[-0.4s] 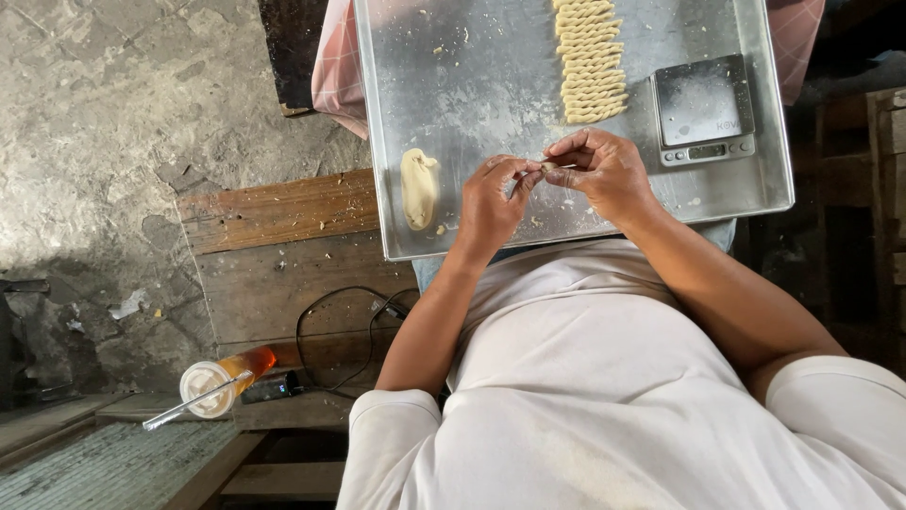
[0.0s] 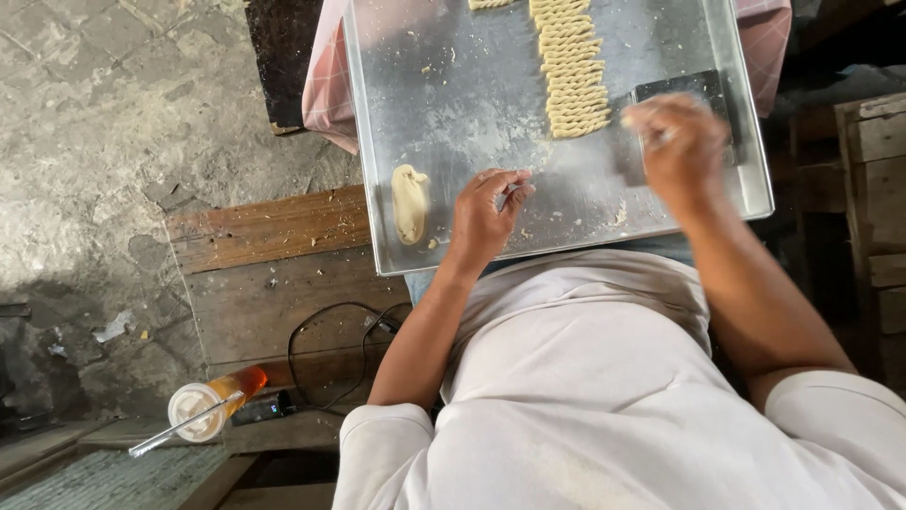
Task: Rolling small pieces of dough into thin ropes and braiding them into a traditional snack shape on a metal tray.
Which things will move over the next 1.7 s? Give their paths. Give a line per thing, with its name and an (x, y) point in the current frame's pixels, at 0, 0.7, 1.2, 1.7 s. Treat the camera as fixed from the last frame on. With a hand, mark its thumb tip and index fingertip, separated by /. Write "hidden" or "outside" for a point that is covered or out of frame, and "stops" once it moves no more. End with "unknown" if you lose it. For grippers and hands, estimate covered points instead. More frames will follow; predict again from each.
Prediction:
small piece of dough: (627, 120) (679, 106) (588, 147) (539, 182)
right hand: (642, 116)/(627, 113) (719, 91)/(710, 75) (594, 149)/(588, 153) (534, 185)/(531, 197)

